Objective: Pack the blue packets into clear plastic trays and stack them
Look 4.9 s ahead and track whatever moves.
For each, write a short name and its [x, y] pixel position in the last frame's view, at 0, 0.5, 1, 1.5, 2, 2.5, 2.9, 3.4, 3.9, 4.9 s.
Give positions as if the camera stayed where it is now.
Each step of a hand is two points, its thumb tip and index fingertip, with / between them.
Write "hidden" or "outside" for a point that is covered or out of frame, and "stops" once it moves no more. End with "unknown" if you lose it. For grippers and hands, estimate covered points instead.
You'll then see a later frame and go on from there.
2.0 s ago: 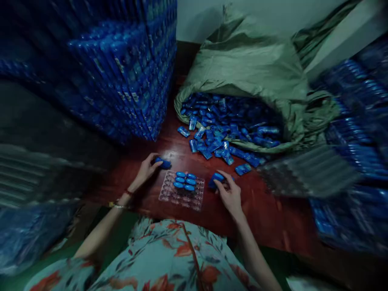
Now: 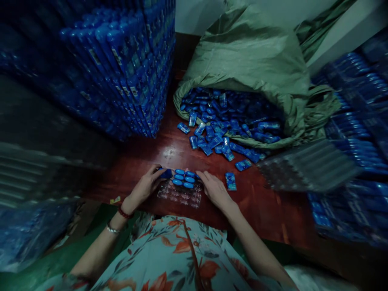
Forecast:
clear plastic tray: [180, 190] [180, 190] [182, 186] [183, 187] [183, 180] stops
blue packet: [166, 174] [169, 167] [169, 171] [166, 178] [173, 160] [168, 158] [170, 160] [175, 154] [177, 158] [177, 158]
blue packet: [199, 175] [201, 173] [201, 170] [204, 167] stops
blue packet: hidden hidden hidden hidden hidden hidden hidden [194, 141] [187, 148] [173, 163]
blue packet: hidden hidden hidden hidden hidden hidden hidden [205, 147] [203, 150] [204, 171]
left hand: [163, 177]/[169, 170] [161, 170]/[168, 166] [164, 168]/[166, 169] [167, 167]/[171, 168] [171, 161]/[171, 160] [166, 160]/[167, 153] [163, 165]/[171, 164] [173, 159]/[182, 150] unknown
right hand: [206, 182]/[195, 172] [204, 178]/[200, 168] [201, 178]/[201, 171] [201, 178]/[201, 172] [202, 176]/[204, 167] [202, 175]/[203, 168] [203, 177]/[203, 168] [213, 172]/[209, 165] [205, 146]/[198, 139] [211, 177]/[200, 173]

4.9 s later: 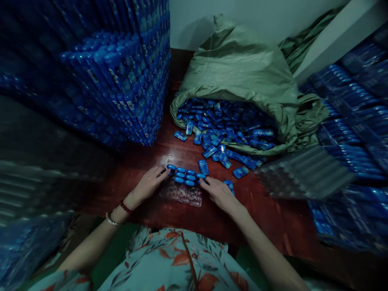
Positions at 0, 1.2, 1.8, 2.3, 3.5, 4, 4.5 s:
blue packet: [170, 173] [179, 177] stops
blue packet: [201, 182] [210, 183] stops
blue packet: [181, 136] [181, 136] [166, 143] [162, 182] [178, 183] stops
blue packet: [203, 167] [217, 172] [201, 187] [199, 186] [210, 189] stops
blue packet: hidden hidden hidden hidden [172, 144] [174, 140] [159, 166]
blue packet: hidden hidden hidden hidden hidden [197, 153] [180, 154]
left hand: [164, 177]/[172, 171] [174, 142]/[173, 139] [165, 145]/[165, 141] [156, 186]/[160, 181] [165, 177]/[173, 170] [176, 147]/[174, 137] [161, 162]/[159, 155]
right hand: [209, 186]/[197, 182] [212, 172]/[215, 167] [209, 192]/[199, 185] [207, 191]/[195, 185] [196, 154]/[194, 149] [198, 155]/[196, 148] [182, 160]/[177, 153]

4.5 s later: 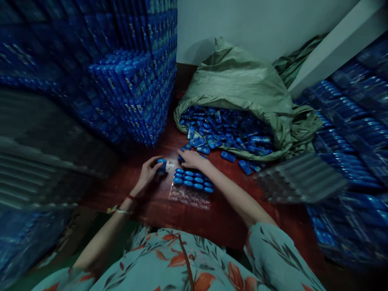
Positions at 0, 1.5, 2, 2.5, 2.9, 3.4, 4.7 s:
blue packet: [161, 165] [174, 186] [177, 182] stops
blue packet: [181, 156] [206, 195] [204, 194] [206, 190] stops
blue packet: hidden [186, 149] [186, 149] [181, 150] [154, 189] [184, 188] [186, 184]
blue packet: hidden [201, 165] [201, 165] [202, 163] [223, 204] [194, 192] [196, 187]
left hand: [163, 162]/[162, 156] [171, 189]/[181, 185] [178, 176]/[181, 173] [179, 152]/[178, 150] [152, 190]/[150, 187] [181, 192]/[186, 189] [197, 146]/[203, 141]
right hand: [183, 162]/[178, 155] [214, 202]/[203, 195] [208, 194]/[203, 189] [203, 168]/[199, 160] [227, 200]/[228, 195] [199, 199]/[192, 192] [206, 163]/[206, 160]

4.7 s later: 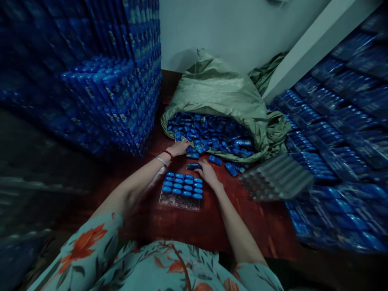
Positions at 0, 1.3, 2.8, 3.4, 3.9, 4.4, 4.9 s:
blue packet: [190, 150] [145, 199] [173, 194] stops
blue packet: [194, 167] [184, 200] [184, 196] stops
blue packet: hidden hidden hidden [158, 162] [171, 205] [172, 202] [171, 200]
blue packet: hidden [192, 158] [193, 157] [218, 196] [183, 208] [182, 205] [182, 202]
left hand: [185, 152]/[191, 146] [141, 203]/[141, 195] [176, 165]/[180, 162] [156, 163]/[156, 161] [165, 211]/[173, 204] [173, 209]/[179, 205] [181, 158]/[185, 157]
right hand: [195, 169]/[194, 165] [192, 207]/[181, 202] [197, 160]/[195, 156] [217, 196]/[219, 192] [191, 214]/[182, 206] [184, 210]/[176, 205] [218, 166]/[214, 162]

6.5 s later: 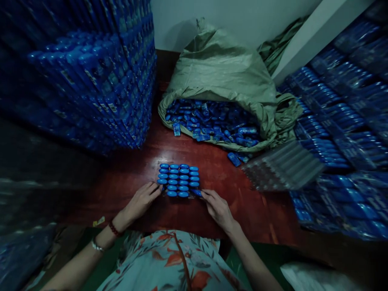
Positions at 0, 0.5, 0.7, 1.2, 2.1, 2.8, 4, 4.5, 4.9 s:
clear plastic tray: [178, 184] [178, 184] [178, 184] [178, 184] [178, 184] [178, 184] [175, 178] [135, 133] [16, 0]
blue packet: [177, 129] [177, 129] [177, 129] [177, 129] [177, 129] [141, 194] hidden hidden hidden
blue packet: [234, 159] [234, 159] [234, 159] [234, 159] hidden [196, 198] hidden hidden hidden
left hand: [156, 194]/[166, 189] [157, 191]/[167, 187] [158, 190]/[168, 185] [156, 189]/[168, 184] [178, 131]/[181, 125] [139, 197]/[137, 194] [169, 171]/[163, 155] unknown
right hand: [208, 200]/[198, 193] [204, 196]/[191, 190] [207, 196]/[192, 190] [206, 198]/[191, 190] [224, 169]/[220, 163] [204, 203]/[195, 196] [183, 173]/[184, 159] unknown

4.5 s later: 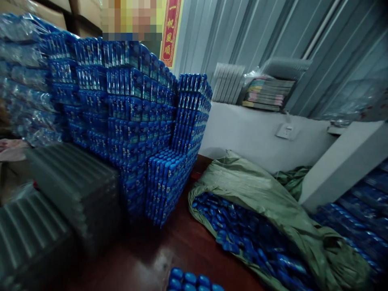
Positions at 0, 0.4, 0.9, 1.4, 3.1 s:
clear plastic tray: [183, 218] [177, 159] [168, 145] hidden hidden

